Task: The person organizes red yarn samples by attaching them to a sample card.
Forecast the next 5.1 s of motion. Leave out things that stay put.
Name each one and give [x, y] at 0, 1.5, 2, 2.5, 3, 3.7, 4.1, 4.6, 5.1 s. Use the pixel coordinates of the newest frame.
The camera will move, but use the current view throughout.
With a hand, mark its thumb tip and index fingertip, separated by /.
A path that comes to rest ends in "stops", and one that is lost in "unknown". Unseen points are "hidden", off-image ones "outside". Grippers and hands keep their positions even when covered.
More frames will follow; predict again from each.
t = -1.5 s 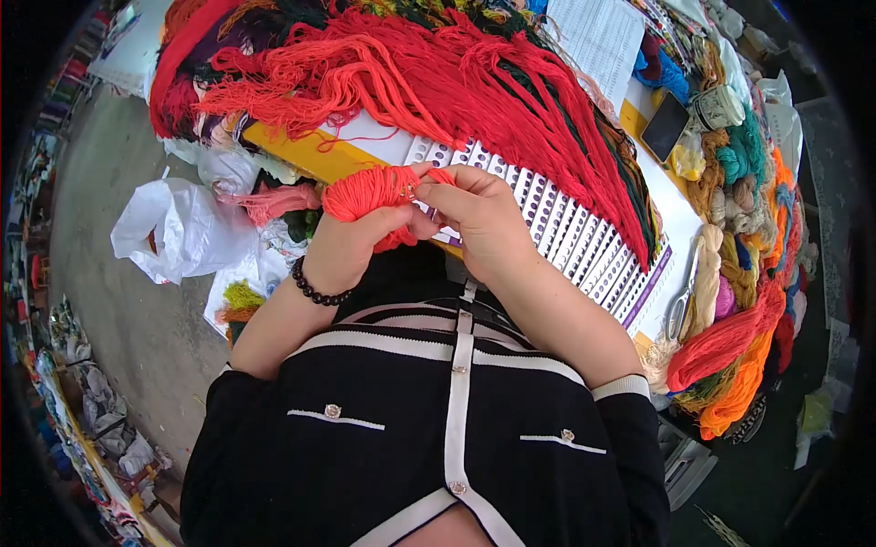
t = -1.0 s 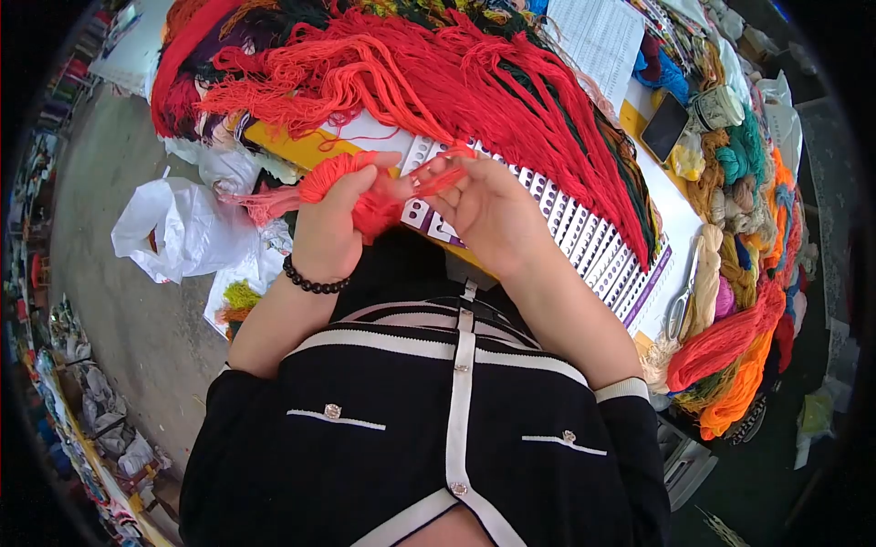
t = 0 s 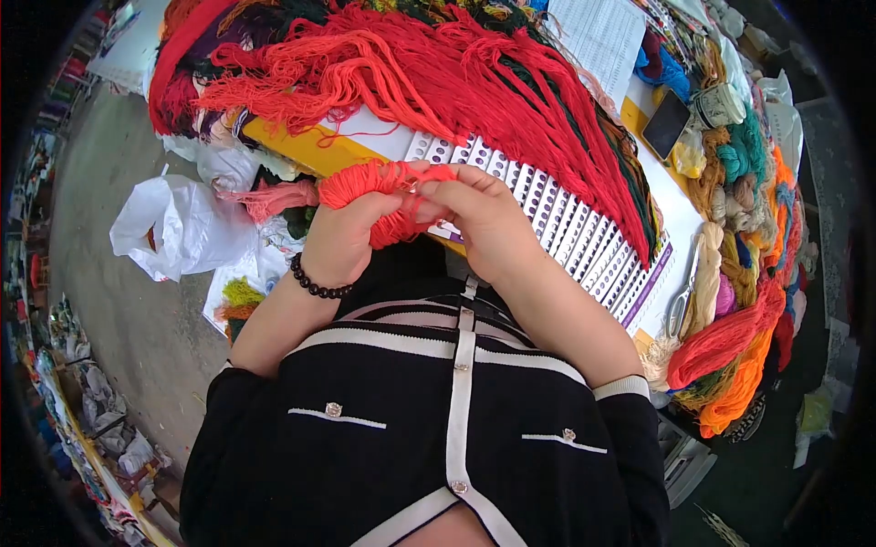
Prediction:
coral-red yarn skein: [364, 187] [361, 192] [362, 192] [365, 194] [256, 207] [220, 233] [409, 208] [366, 173] [421, 120]
bunch of coral-red yarn strands: [437, 174] [444, 175] [446, 175] [443, 178] [554, 159] [627, 237] [565, 204] [597, 231] [585, 210]
left hand: [392, 201]/[415, 164] [402, 201]/[426, 168] [404, 204]/[427, 167] [407, 205]/[429, 169] [183, 176]/[191, 141] [178, 205]/[183, 194] [454, 221]/[455, 246] [424, 186]/[436, 166] [480, 127]/[481, 132]
right hand: [430, 186]/[419, 183] [426, 183]/[414, 186] [429, 188]/[418, 186] [423, 193]/[416, 194] [667, 178]/[654, 164] [730, 208]/[726, 196] [487, 247]/[482, 232] [698, 166]/[693, 166] [492, 149]/[489, 161]

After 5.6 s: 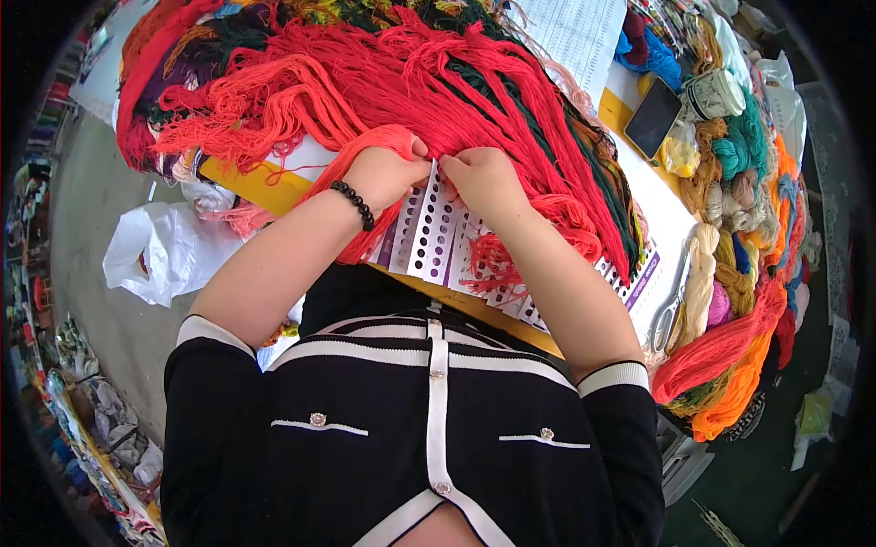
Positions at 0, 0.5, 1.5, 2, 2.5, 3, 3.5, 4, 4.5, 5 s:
coral-red yarn skein: [367, 145] [361, 146] [273, 185] [352, 158] [350, 163] [356, 167] [248, 144] [222, 237] [244, 251] [267, 257]
bunch of coral-red yarn strands: [550, 226] [522, 244] [361, 144] [298, 147] [299, 149] [308, 145] [332, 121] [298, 127] stops
white perforated sample card: [433, 227] [428, 231] [424, 235] [429, 238] [415, 233] [420, 240] [431, 236] hidden hidden hidden
left hand: [428, 168]/[427, 159] [401, 164]/[400, 150] [266, 128]/[284, 93] [395, 181]/[402, 171] [408, 193]/[412, 136] [414, 201]/[416, 132] [261, 78]/[272, 56] [201, 197]/[218, 185] [274, 265]/[296, 232] [301, 274]/[323, 223]
right hand: [446, 162]/[446, 182] [435, 200]/[452, 169] [443, 175]/[442, 184] [424, 178]/[414, 169] [442, 177]/[439, 166] [424, 193]/[420, 170] [429, 185]/[427, 159] [381, 276]/[366, 221] [325, 249]/[326, 238] [321, 258]/[316, 261]

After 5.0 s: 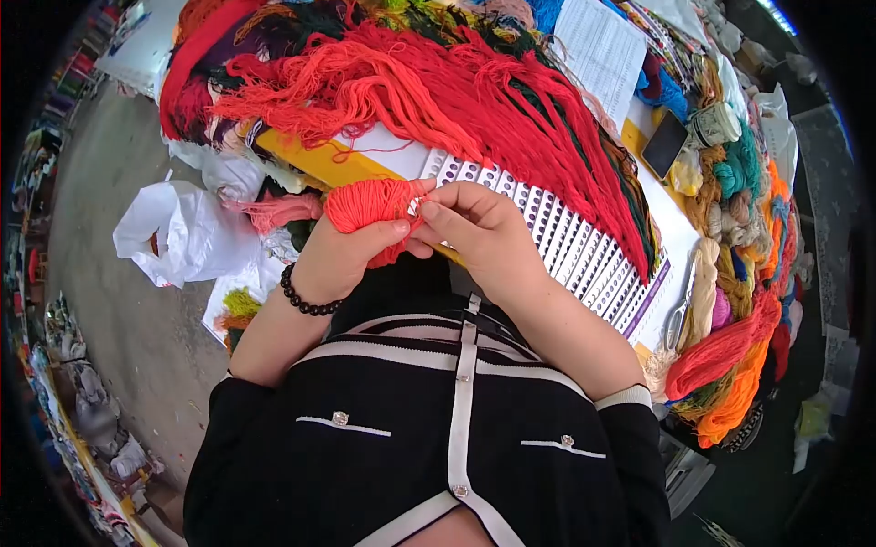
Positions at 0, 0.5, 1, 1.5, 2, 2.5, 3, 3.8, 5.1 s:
coral-red yarn skein: [367, 205] [367, 199] [382, 204] [376, 207] [375, 209] [375, 208] [374, 209] [389, 212] [374, 205]
left hand: [406, 221]/[424, 184] [405, 191]/[421, 185] [414, 224]/[436, 184] [408, 223]/[432, 189] [409, 201]/[426, 193] [407, 199]/[429, 198] [413, 207]/[425, 198] [427, 233]/[445, 190] [408, 198]/[427, 190]
right hand: [429, 209]/[418, 214] [435, 200]/[422, 207] [434, 204]/[420, 206] [435, 214]/[424, 218] [435, 217]/[427, 219] [439, 212]/[440, 218] [437, 211]/[435, 211] [430, 215]/[423, 218] [445, 209]/[436, 204]

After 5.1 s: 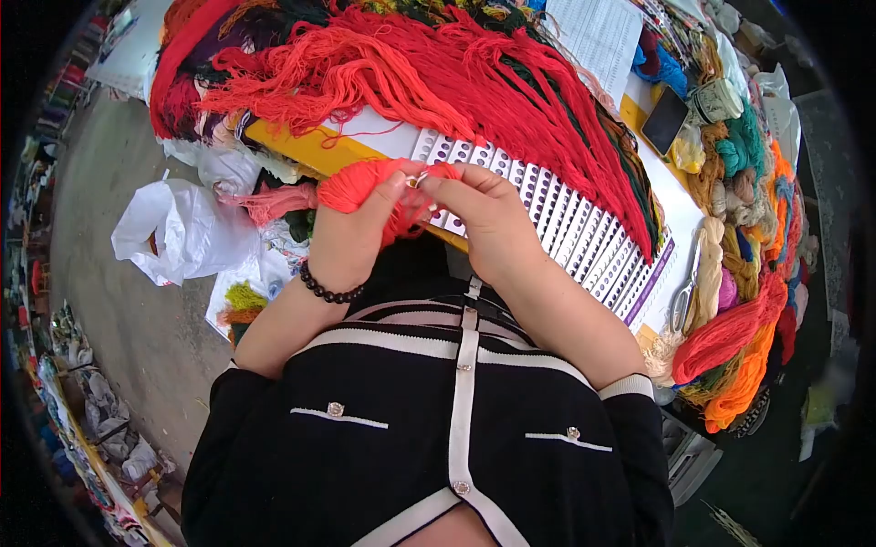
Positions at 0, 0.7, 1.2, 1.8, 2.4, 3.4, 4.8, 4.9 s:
coral-red yarn skein: [359, 187] [374, 194] [372, 189] [371, 192] [375, 195] [369, 197] [263, 216] [251, 228]
bunch of coral-red yarn strands: [441, 171] [441, 183] [442, 174] [448, 181] [445, 184] [452, 182] [579, 170] [582, 183]
left hand: [393, 178]/[414, 169] [403, 212]/[427, 174] [396, 208]/[423, 168] [406, 205]/[430, 177] [412, 207]/[432, 171] [407, 212]/[429, 176] [159, 200]/[162, 187] [154, 207]/[157, 197]
right hand: [433, 187]/[423, 183] [426, 198]/[419, 202] [445, 182]/[436, 185] [431, 195]/[425, 189] [430, 197]/[420, 195] [437, 196]/[428, 192] [741, 203]/[737, 199] [749, 216]/[747, 217]

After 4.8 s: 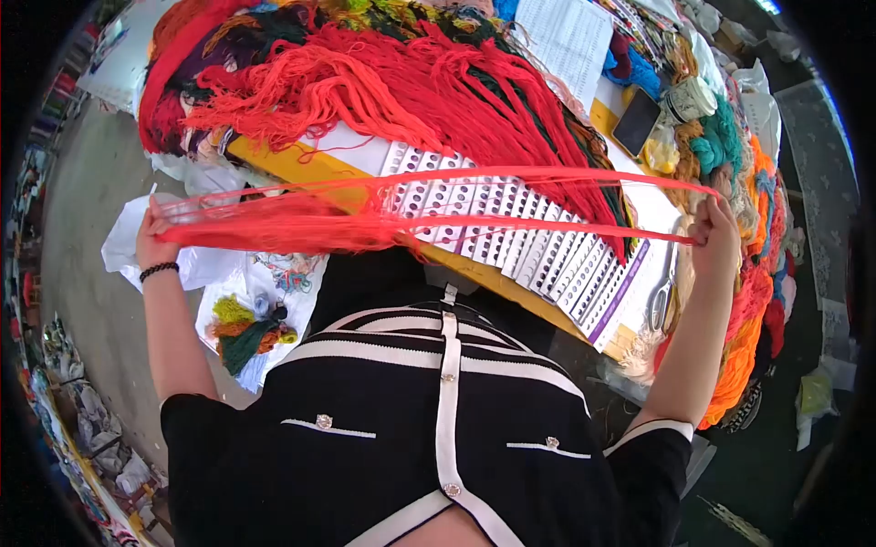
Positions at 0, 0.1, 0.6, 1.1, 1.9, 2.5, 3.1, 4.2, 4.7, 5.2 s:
coral-red yarn skein: [246, 230] [235, 241] [215, 256] [390, 240] [403, 192] [418, 141] [413, 136] [401, 138] [409, 141] [362, 138]
bunch of coral-red yarn strands: [547, 175] [554, 188] [571, 217] [567, 221] [537, 225] [539, 221] [526, 221] [519, 219] [511, 203] [437, 138]
left hand: [148, 213]/[150, 200] [142, 221]/[145, 210] [227, 211]/[244, 192] [455, 252]/[453, 250] [462, 141]/[463, 156] [471, 165]/[466, 156] [454, 156]/[451, 142] [445, 146]/[442, 121] [458, 151]/[460, 126] [407, 149]/[413, 118]
right hand: [714, 196]/[709, 193] [725, 210]/[722, 211] [580, 212]/[577, 200] [478, 259]/[474, 242] [479, 169]/[478, 178] [477, 159]/[483, 174] [474, 191]/[485, 170] [481, 165]/[473, 168] [484, 169]/[481, 178] [478, 152]/[466, 160]

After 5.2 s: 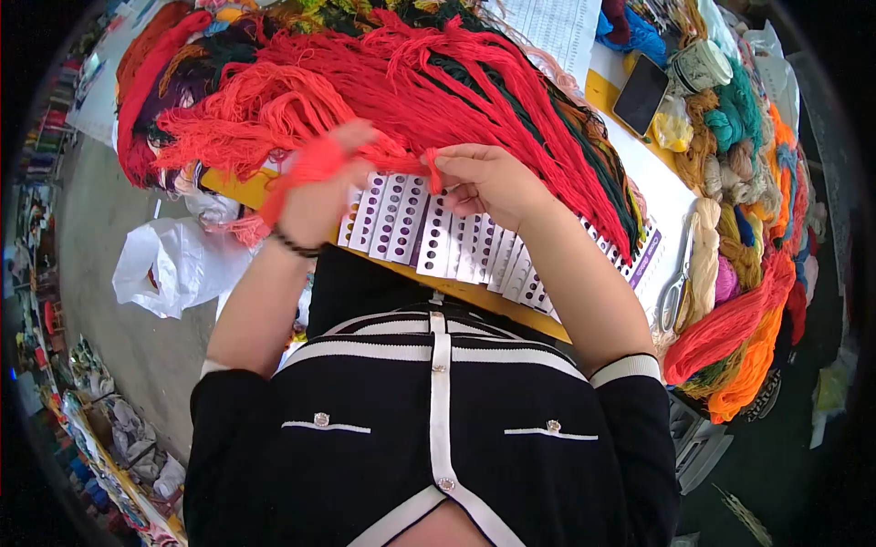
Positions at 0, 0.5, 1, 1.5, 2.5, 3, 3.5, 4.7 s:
coral-red yarn skein: [309, 167] [364, 170] [368, 172] [277, 142] [278, 256] [276, 252] [274, 249] [301, 256]
bunch of coral-red yarn strands: [383, 159] [329, 139] [331, 139] [347, 136] [298, 146] stops
left hand: [360, 170]/[364, 131] [421, 192]/[424, 144] [432, 204]/[419, 143] [306, 142]/[318, 114] [318, 270]/[331, 218] [318, 254]/[333, 219] [307, 233]/[328, 232] [340, 259]/[355, 215]
right hand: [442, 160]/[431, 169] [444, 177]/[434, 163] [446, 183]/[446, 156] [438, 182]/[436, 164] [332, 250]/[324, 254] [344, 241]/[335, 242] [353, 229]/[345, 232] [344, 249]/[339, 249]

